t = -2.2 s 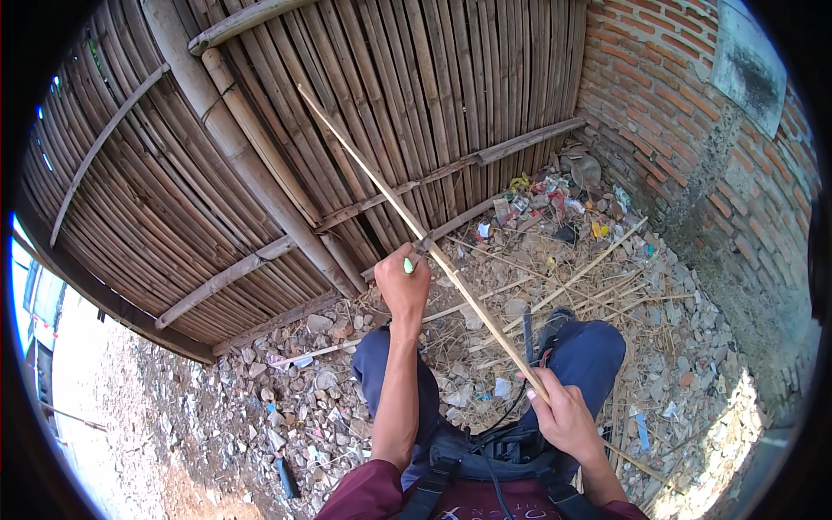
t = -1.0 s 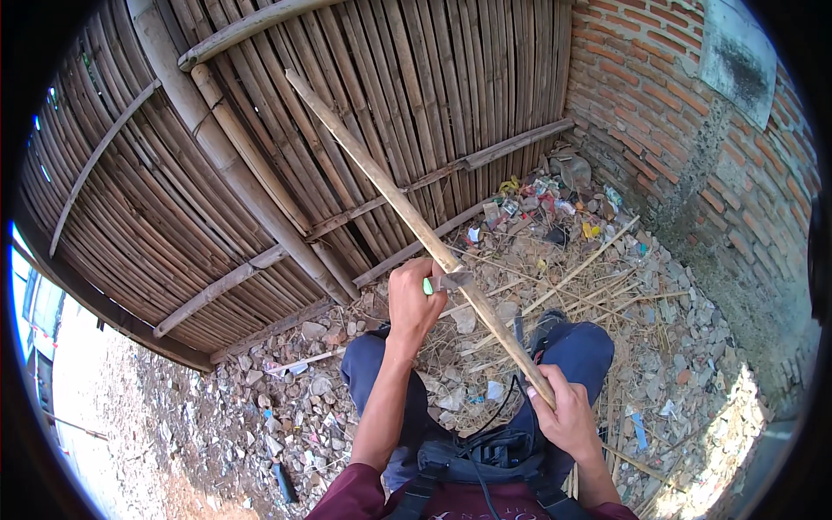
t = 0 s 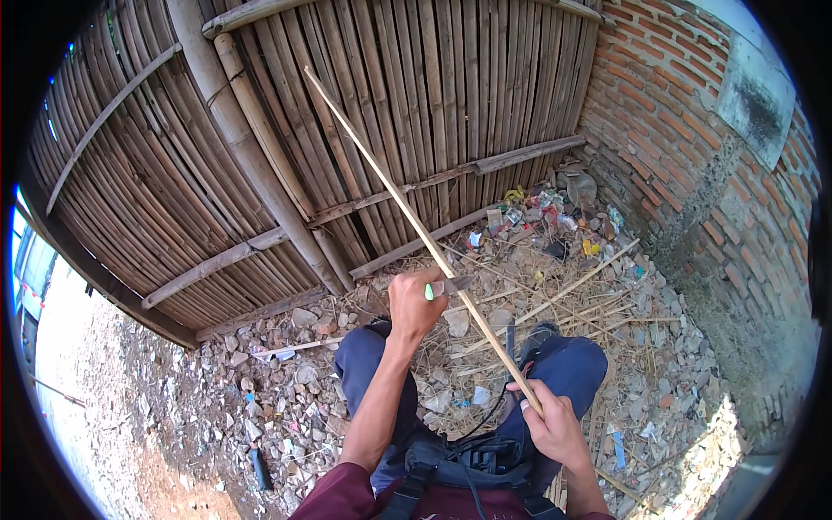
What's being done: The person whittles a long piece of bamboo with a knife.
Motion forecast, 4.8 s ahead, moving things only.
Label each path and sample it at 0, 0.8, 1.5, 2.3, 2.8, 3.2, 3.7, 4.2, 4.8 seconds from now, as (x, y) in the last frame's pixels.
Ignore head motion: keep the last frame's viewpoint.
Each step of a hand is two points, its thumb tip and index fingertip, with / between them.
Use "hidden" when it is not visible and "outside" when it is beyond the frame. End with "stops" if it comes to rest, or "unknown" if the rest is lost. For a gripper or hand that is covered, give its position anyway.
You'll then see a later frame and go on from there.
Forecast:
long pale bamboo strip: (434, 250) (456, 250) (439, 241) (413, 246) (420, 279) (459, 246) (473, 253) (459, 252) (460, 256)
green-handled knife: (443, 287) (459, 280) (417, 247) (357, 219) (317, 206) (357, 243) (427, 318) (465, 312) (449, 278)
left hand: (438, 286)/(441, 277) (445, 283)/(442, 277) (416, 254)/(415, 245) (359, 226)/(360, 233) (321, 218)/(322, 222) (382, 249)/(364, 264) (447, 310)/(430, 325) (459, 313)/(457, 315) (430, 287)/(429, 282)
right hand: (528, 405)/(517, 385) (537, 406)/(529, 386) (533, 423)/(525, 404) (544, 428)/(538, 416) (545, 439)/(540, 431) (547, 408)/(543, 401) (540, 373)/(511, 390) (538, 373)/(514, 401) (522, 405)/(513, 426)

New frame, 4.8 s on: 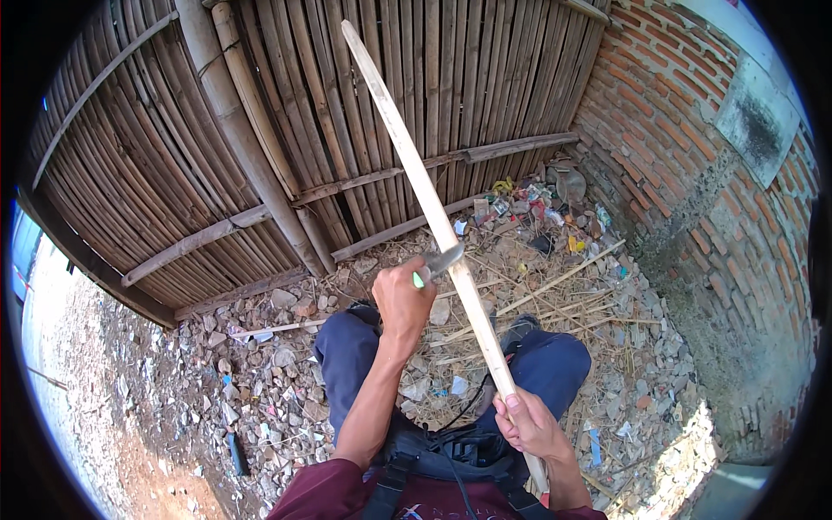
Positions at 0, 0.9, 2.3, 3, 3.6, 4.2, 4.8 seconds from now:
long pale bamboo strip: (449, 244) (447, 240) (487, 211) (449, 184) (450, 166) (470, 195) (493, 225)
green-handled knife: (435, 266) (451, 294) (463, 264) (457, 230) (482, 220) (526, 226) (488, 244)
left hand: (415, 274)/(414, 269) (440, 291)/(436, 288) (497, 264)/(504, 269) (475, 224)/(469, 232) (470, 239)/(463, 231) (460, 234)/(456, 236) (475, 260)/(472, 270)
right hand: (506, 401)/(496, 422) (509, 395)/(501, 409) (531, 324)/(518, 353) (508, 253)/(507, 240) (481, 231)/(486, 226) (522, 225)/(533, 215) (504, 248)/(500, 243)

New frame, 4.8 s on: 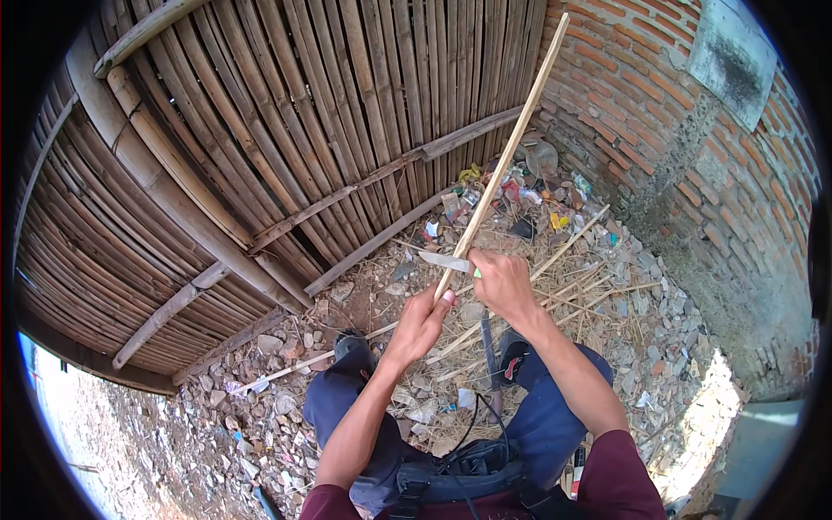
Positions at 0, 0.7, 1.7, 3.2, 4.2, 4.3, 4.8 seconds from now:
long pale bamboo strip: (464, 244) (461, 242) (474, 236) (482, 250) (501, 247) (499, 249) (521, 267)
green-handled knife: (462, 266) (463, 258) (484, 240) (492, 246) (531, 218) (528, 220) (600, 178)
left hand: (449, 292)/(449, 300) (450, 286)/(445, 298) (463, 276)/(456, 288) (467, 293)/(451, 297) (483, 291)/(468, 293) (485, 292)/(470, 294) (491, 309)/(476, 310)
right hand: (481, 268)/(476, 263) (482, 258)/(481, 251) (501, 235)/(499, 232) (505, 246)/(502, 247) (545, 223)/(541, 215) (546, 222)/(543, 216) (595, 181)/(593, 185)

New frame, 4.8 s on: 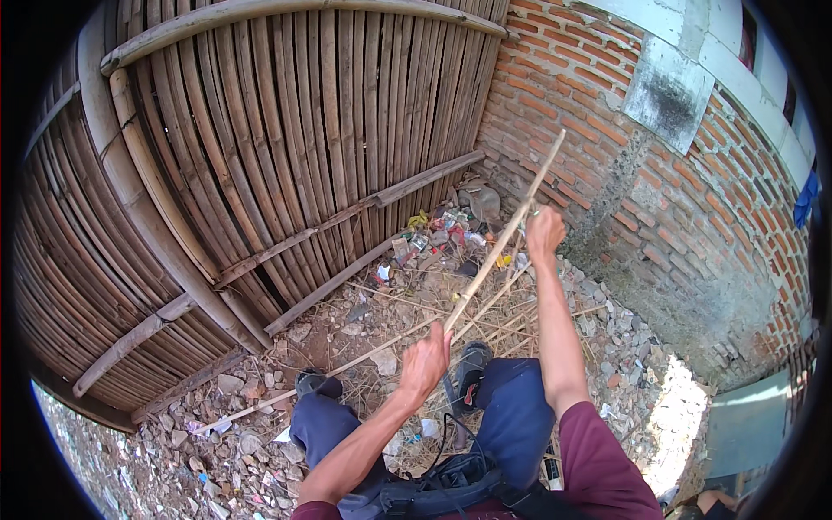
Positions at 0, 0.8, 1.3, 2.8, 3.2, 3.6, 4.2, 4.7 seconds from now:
long pale bamboo strip: (468, 292) (488, 289) (399, 255) (430, 273) (427, 278) (439, 292) (429, 286) (425, 285)
green-handled knife: (533, 212) (627, 207) (481, 237) (446, 270) (441, 270) (477, 234) (460, 257) (438, 276)
left hand: (445, 331)/(431, 334) (432, 343)/(419, 346) (386, 286)/(394, 312) (418, 305)/(420, 335) (420, 308)/(418, 335) (427, 324)/(420, 352) (412, 312)/(425, 333) (420, 317)/(410, 323)
right hand: (528, 216)/(527, 219) (602, 221)/(601, 226) (472, 236)/(465, 238) (456, 275)/(448, 273) (452, 276)/(444, 269) (479, 248)/(474, 248) (464, 262)/(461, 262) (450, 280)/(445, 278)

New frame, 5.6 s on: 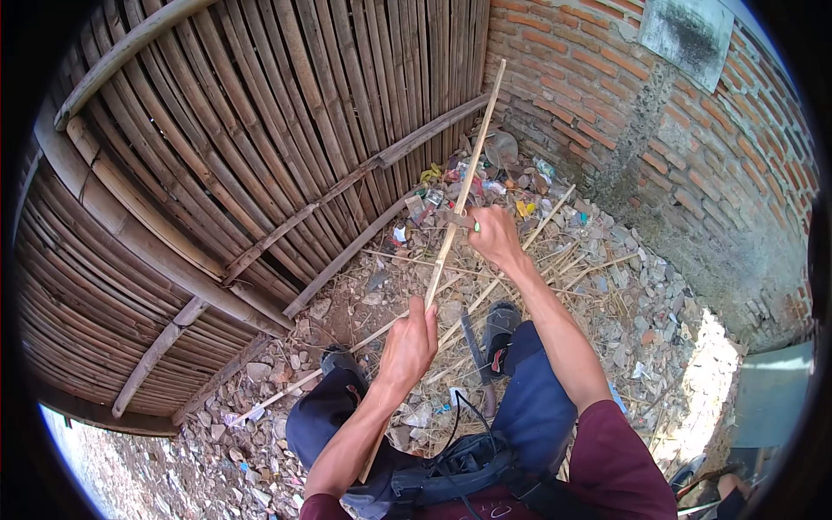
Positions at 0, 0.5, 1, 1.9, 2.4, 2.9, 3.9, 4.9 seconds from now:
long pale bamboo strip: (441, 260) (440, 291) (456, 328) (413, 289) (407, 293) (396, 296) (386, 290) (392, 295)
green-handled knife: (467, 224) (486, 203) (535, 195) (520, 207) (455, 247) (449, 270) (421, 277) (411, 327)
left hand: (434, 309)/(421, 314) (423, 355)/(409, 359) (399, 434)/(386, 434) (383, 344)/(404, 369) (390, 333)/(400, 358) (384, 320)/(385, 355) (408, 342)/(390, 356) (403, 349)/(393, 355)
right hand: (477, 228)/(471, 225) (495, 212)/(489, 209) (528, 199)/(529, 194) (519, 215)/(525, 206) (470, 260)/(473, 244) (449, 278)/(449, 257) (435, 298)/(433, 282) (434, 335)/(429, 332)

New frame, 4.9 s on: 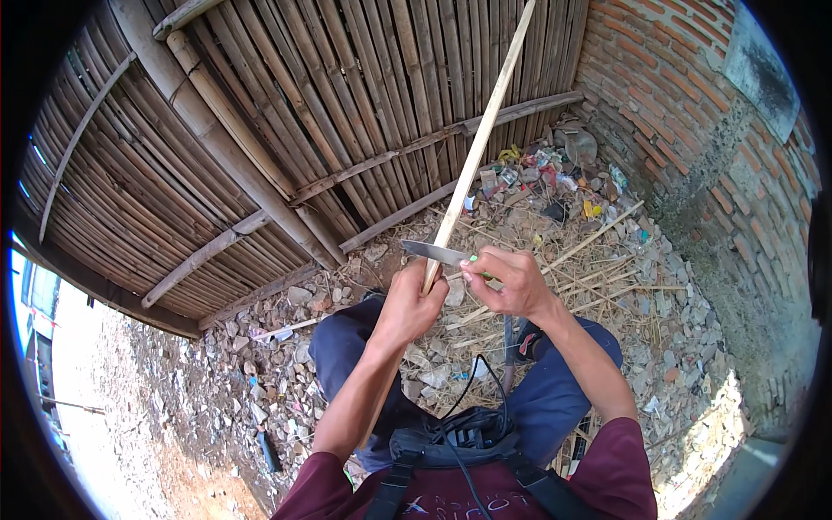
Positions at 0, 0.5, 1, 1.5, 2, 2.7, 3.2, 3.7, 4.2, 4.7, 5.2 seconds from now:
long pale bamboo strip: (446, 229) (443, 231) (445, 236) (449, 242) (445, 239) (444, 240) (439, 242) (362, 259) (437, 233) (455, 249) (440, 254)
green-handled knife: (455, 259) (487, 233) (456, 267) (552, 162) (453, 276) (450, 270) (447, 269) (555, 210) (451, 281) (455, 281) (571, 180)
left hand: (442, 279)/(432, 284) (440, 291)/(433, 289) (438, 289)/(430, 286) (432, 311)/(426, 309) (434, 305)/(424, 311) (429, 303)/(419, 312) (420, 305)/(413, 313) (357, 311)/(355, 325) (414, 317)/(415, 312) (426, 327)/(423, 319) (404, 344)/(402, 348)
right hand: (473, 272)/(470, 267) (502, 247)/(503, 241) (475, 282)/(468, 275) (549, 194)/(549, 188) (472, 290)/(467, 283) (468, 286)/(458, 276) (462, 284)/(456, 278) (559, 221)/(561, 217) (466, 295)/(463, 289) (473, 295)/(469, 291) (570, 203)/(569, 204)

